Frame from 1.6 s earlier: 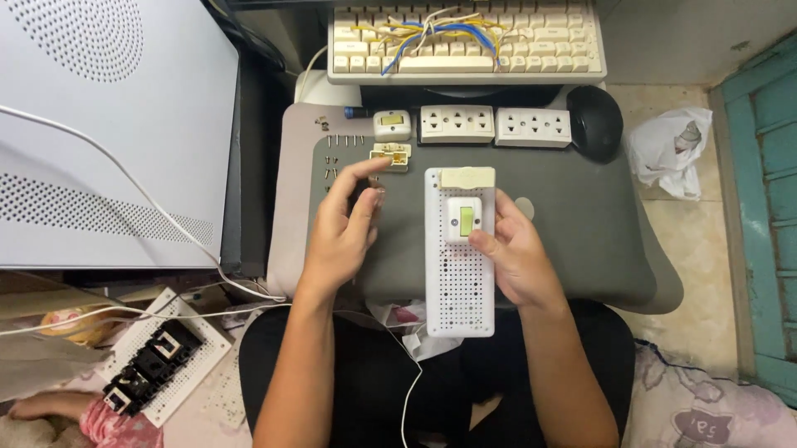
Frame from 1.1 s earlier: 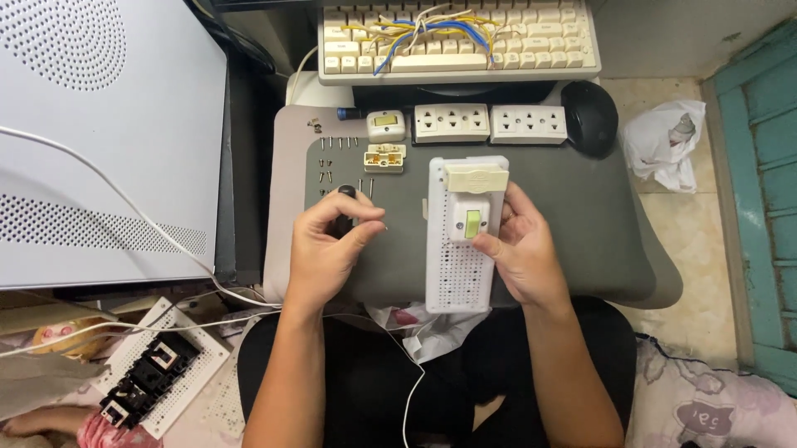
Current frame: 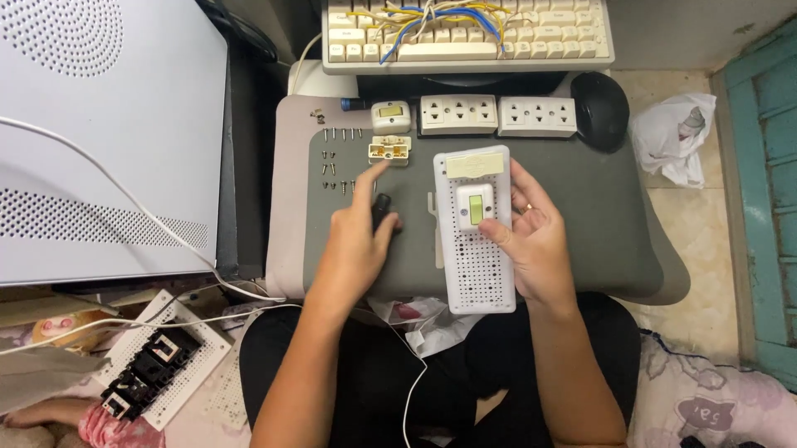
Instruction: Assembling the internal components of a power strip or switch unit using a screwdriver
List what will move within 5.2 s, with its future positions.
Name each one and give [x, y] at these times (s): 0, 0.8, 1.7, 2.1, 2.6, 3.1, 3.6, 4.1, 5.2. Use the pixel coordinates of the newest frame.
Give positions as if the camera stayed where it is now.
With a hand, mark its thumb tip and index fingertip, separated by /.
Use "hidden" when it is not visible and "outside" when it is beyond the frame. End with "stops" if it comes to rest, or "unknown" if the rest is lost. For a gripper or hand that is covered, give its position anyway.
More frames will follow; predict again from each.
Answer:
white perforated mounting board with switch and fuse holder: [474, 230] [510, 220] [484, 230] [475, 230] [476, 230] [477, 230] [476, 237] [472, 241] [442, 249]
black-handled screwdriver: [379, 212] [420, 218] [431, 223] [406, 219] [372, 183] [386, 185] [411, 229] stops
left hand: [389, 223]/[386, 169] [428, 231]/[431, 202] [428, 191]/[419, 193] [401, 193]/[404, 187] [341, 170]/[353, 167] [385, 199]/[370, 190] [386, 224]/[397, 207] [372, 208]/[386, 180] [444, 258]/[452, 261]
right hand: [475, 225]/[508, 159] [515, 210]/[550, 151] [490, 222]/[518, 157] [476, 232]/[510, 159] [476, 229]/[510, 160] [478, 226]/[513, 159] [477, 228]/[501, 164] [471, 232]/[496, 166] [444, 259]/[478, 174]

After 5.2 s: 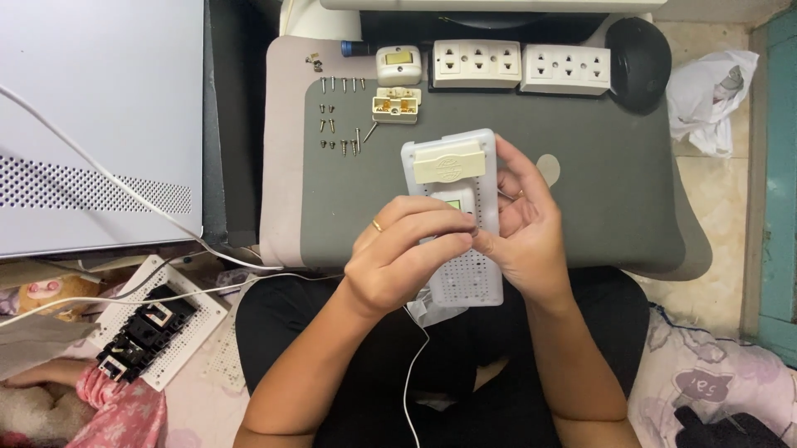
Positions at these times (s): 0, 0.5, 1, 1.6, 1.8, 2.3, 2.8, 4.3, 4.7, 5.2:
white perforated mounting board with switch and fuse holder: [455, 219] [460, 217] [471, 218] [485, 223] [501, 202] [516, 192] [528, 220] [503, 255] [473, 219] [479, 214]
left hand: [463, 232]/[472, 237] [470, 235]/[478, 238] [472, 219]/[475, 227] [471, 214]/[475, 218] [472, 223]/[447, 205] [473, 219]/[472, 190] [457, 229]/[451, 198] [452, 272]/[427, 222] [464, 276]/[431, 219] [467, 214]/[468, 203]
right hand: [457, 231]/[499, 134] [460, 230]/[504, 133] [459, 226]/[518, 133] [457, 229]/[529, 150] [467, 229]/[549, 173] [491, 240]/[488, 230] [491, 258]/[472, 266] [487, 299]/[482, 303] [500, 250]/[523, 270] [494, 213]/[509, 174]

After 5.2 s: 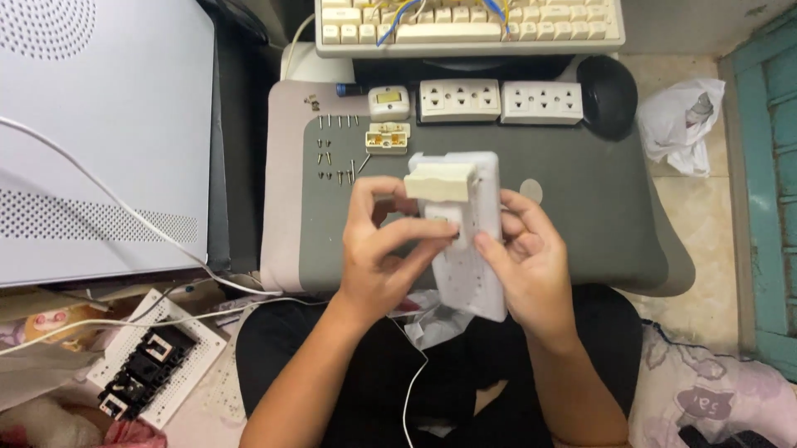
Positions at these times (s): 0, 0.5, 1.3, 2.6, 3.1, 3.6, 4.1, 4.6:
white perforated mounting board with switch and fuse holder: [463, 234] [457, 236] [526, 232] [484, 246] [494, 243] [510, 241] stops
black-handled screwdriver: hidden hidden [406, 199] [398, 217] [415, 227] [429, 228] [422, 226] [424, 223]
left hand: [450, 234]/[450, 224] [449, 223]/[444, 218] [401, 213]/[390, 205] [410, 216]/[354, 188] [435, 231]/[400, 219] [408, 231]/[424, 225] [408, 230]/[410, 195] [407, 228]/[403, 192]
right hand: [479, 233]/[491, 196] [452, 245]/[473, 180] [515, 218]/[549, 158] [459, 236]/[477, 178] [469, 235]/[498, 173] [483, 229]/[524, 171] stops

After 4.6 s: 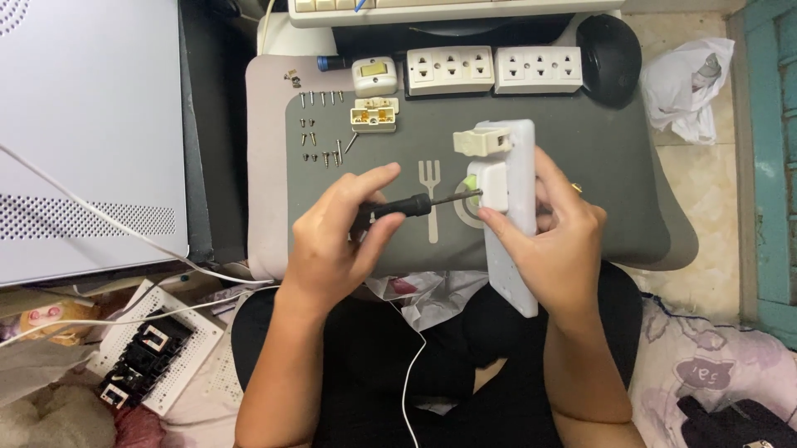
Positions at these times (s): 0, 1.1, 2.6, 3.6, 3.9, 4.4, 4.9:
white perforated mounting board with switch and fuse holder: [509, 217] [519, 182] [529, 181] [526, 182] [521, 184] stops
black-handled screwdriver: [415, 205] [420, 212] [434, 221] [434, 223] stops
left hand: [397, 211]/[390, 173] [416, 223]/[412, 213] [448, 235]/[450, 211] [449, 232]/[456, 214] stops
right hand: [483, 211]/[524, 143] [494, 208]/[533, 151] [502, 213]/[538, 148] [501, 212]/[535, 148] [498, 216]/[524, 149] stops

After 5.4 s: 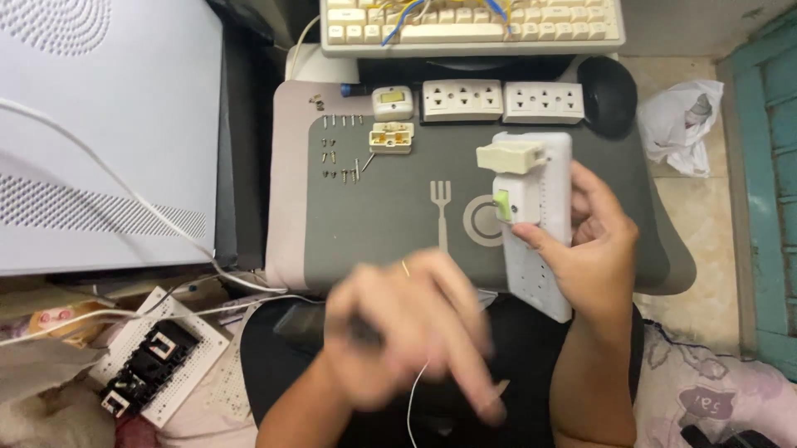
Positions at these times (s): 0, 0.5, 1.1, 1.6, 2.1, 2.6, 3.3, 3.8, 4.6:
white perforated mounting board with switch and fuse holder: [536, 224] [515, 224] [503, 213] [484, 201] [483, 207] [558, 188] [559, 182] [578, 172] [649, 169]
black-handled screwdriver: [364, 331] [371, 288] [375, 259] [420, 204] [425, 208] [442, 208] [479, 221] [469, 220] [466, 155]
left hand: [409, 355]/[421, 356] [362, 351]/[387, 355] [412, 247]/[413, 275] [454, 218]/[445, 198] [451, 226]/[444, 205] [429, 228]/[444, 204] [459, 230]/[476, 213] [450, 232]/[467, 214] [536, 99]/[543, 98]
right hand: [512, 224]/[559, 159] [510, 221]/[548, 154] [537, 211]/[539, 164] [514, 192]/[518, 156] [517, 189]/[515, 153] [615, 171]/[578, 145] [573, 177]/[575, 134] [594, 184]/[626, 130] [669, 176]/[670, 129]

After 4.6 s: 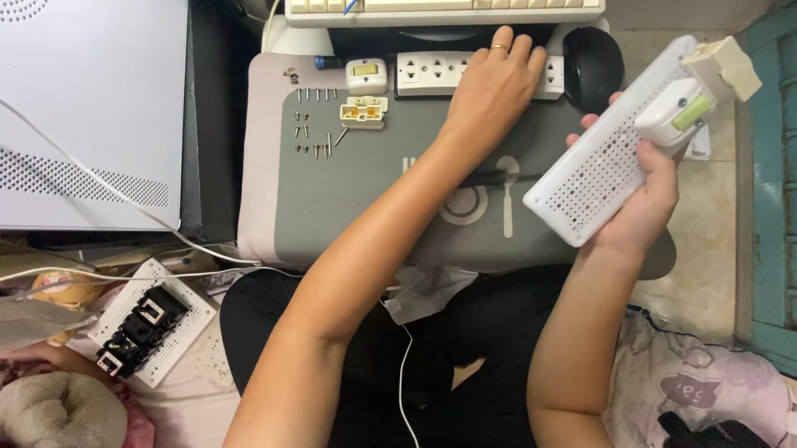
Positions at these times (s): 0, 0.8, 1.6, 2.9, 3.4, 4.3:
white perforated mounting board with switch and fuse holder: [623, 141] [668, 143] [616, 125] [509, 140] [511, 135] [558, 133]
white three-outlet socket cover: [526, 76] [524, 153] [496, 178] hidden hidden hidden
black socket base with brass contacts: hidden [518, 91] [532, 91] [462, 174] [462, 171] [494, 163]
left hand: [518, 69]/[525, 68] [522, 182]/[521, 129] [511, 117]/[504, 90] [460, 200]/[432, 178] [458, 199]/[429, 172] [461, 205]/[439, 159]
right hand: [639, 147]/[649, 99] [688, 156]/[700, 101] [624, 141]/[657, 86] [472, 181]/[521, 113] [476, 176]/[521, 111] [517, 165]/[571, 106]

